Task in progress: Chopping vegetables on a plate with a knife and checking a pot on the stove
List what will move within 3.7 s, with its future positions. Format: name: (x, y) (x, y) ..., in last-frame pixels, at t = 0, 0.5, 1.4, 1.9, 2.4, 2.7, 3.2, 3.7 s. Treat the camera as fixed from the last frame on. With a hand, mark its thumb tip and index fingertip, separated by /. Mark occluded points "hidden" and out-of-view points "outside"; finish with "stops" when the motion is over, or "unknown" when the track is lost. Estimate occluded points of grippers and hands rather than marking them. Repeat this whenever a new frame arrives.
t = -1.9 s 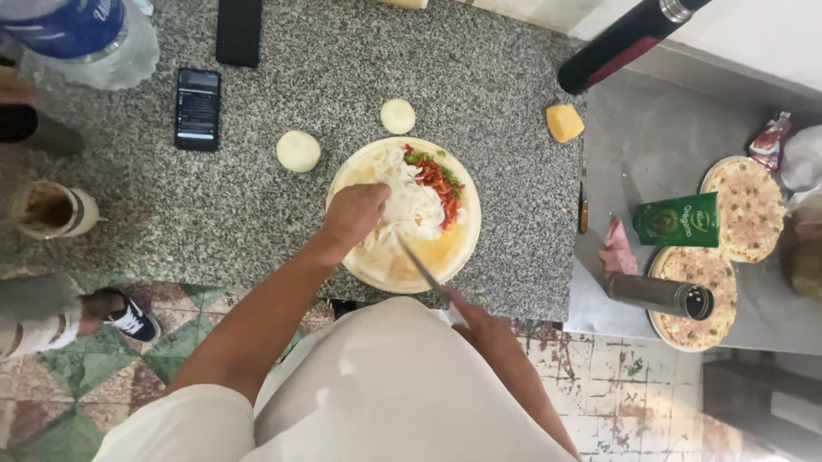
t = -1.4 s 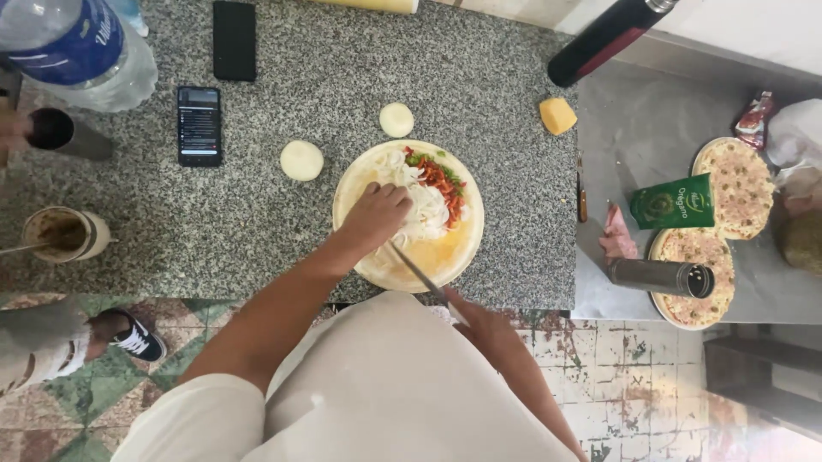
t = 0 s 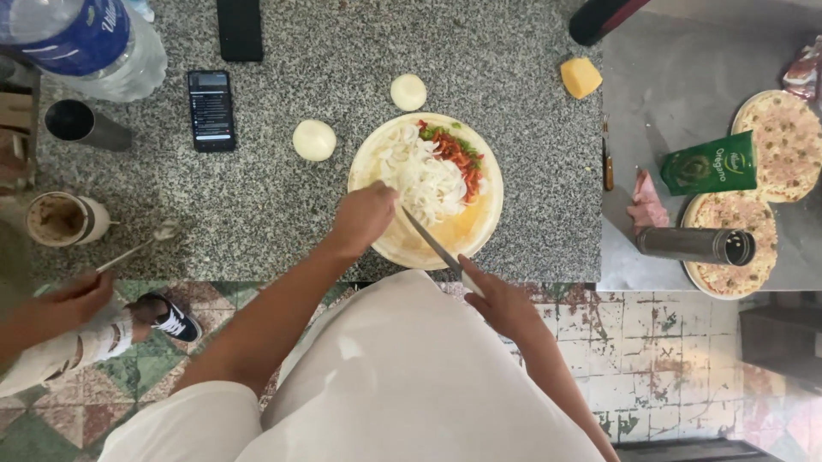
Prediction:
white-handled kitchen knife: (447, 257) (449, 276) (455, 237) (439, 267) (444, 238) (463, 248) (527, 209) (546, 197)
left hand: (392, 207)/(392, 204) (391, 227)/(386, 230) (397, 164)/(395, 153) (403, 150)/(416, 146) (367, 184)/(372, 160) (382, 199)/(384, 176) (359, 228)/(363, 208) (331, 305)/(336, 292)
right hand: (466, 296)/(460, 262) (472, 315)/(463, 276) (467, 277)/(467, 238) (456, 307)/(453, 266) (460, 273)/(455, 236) (487, 283)/(481, 247) (525, 224)/(530, 188) (547, 215)/(541, 185)

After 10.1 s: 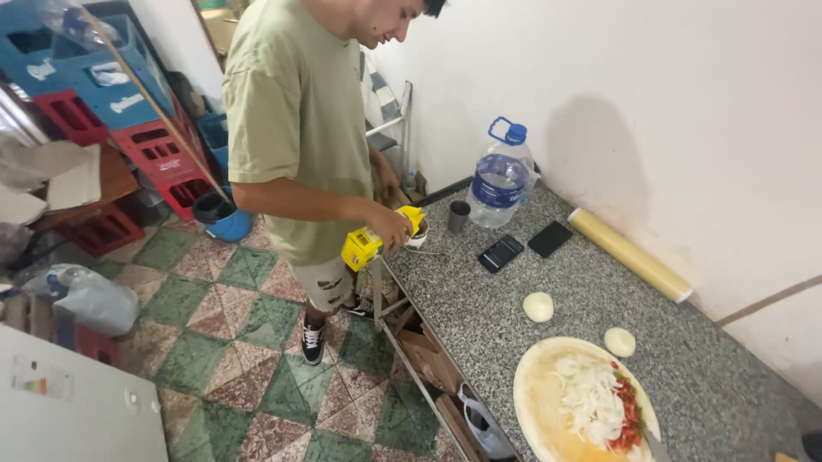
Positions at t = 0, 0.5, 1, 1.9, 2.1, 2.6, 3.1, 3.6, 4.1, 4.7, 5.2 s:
white-handled kitchen knife: (655, 447) (655, 447) (655, 447) (655, 447) (655, 447) (655, 447) (655, 447) outside outside outside outside
peeled onion half: (619, 341) (619, 341) (619, 341) hidden hidden (556, 370) (571, 415) stops

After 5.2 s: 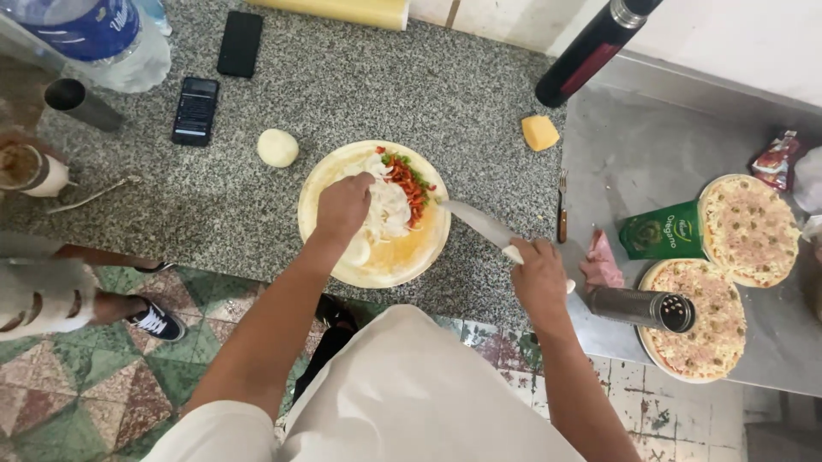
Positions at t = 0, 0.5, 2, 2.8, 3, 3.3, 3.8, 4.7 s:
white-handled kitchen knife: (501, 237) (493, 239) (408, 246) (400, 233) (421, 248) (441, 241) (464, 233) (463, 267)
pile of sliced onion: (383, 200) (385, 205) (366, 193) stops
left hand: (366, 191)/(372, 186) (366, 186)/(370, 183) (355, 265)/(351, 237) (353, 266)/(349, 237) (353, 266)/(348, 237) (352, 263)/(349, 237) (383, 229)/(403, 205) (348, 232)/(361, 210)
right hand: (519, 268)/(513, 242) (512, 270)/(506, 244) (430, 260)/(418, 238) (421, 253)/(409, 230) (444, 256)/(432, 236) (462, 260)/(449, 235) (479, 258)/(467, 236) (482, 288)/(475, 266)

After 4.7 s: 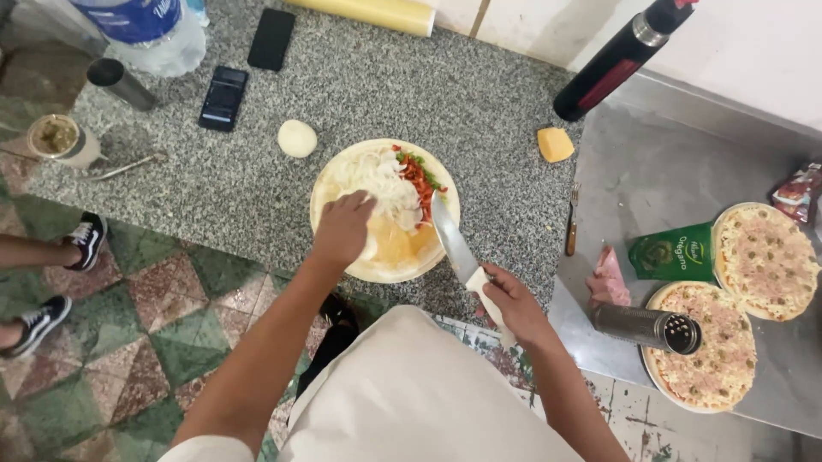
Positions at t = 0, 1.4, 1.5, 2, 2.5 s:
white-handled kitchen knife: (469, 267) (388, 248) stops
peeled onion half: (367, 246) (364, 231) (366, 230) stops
left hand: (359, 221)/(374, 201) (363, 244)/(365, 219) (364, 244)/(365, 219) stops
right hand: (486, 287)/(481, 265) (408, 278)/(391, 243) (408, 277)/(391, 244) (399, 270)/(395, 252) (396, 273)/(392, 250)

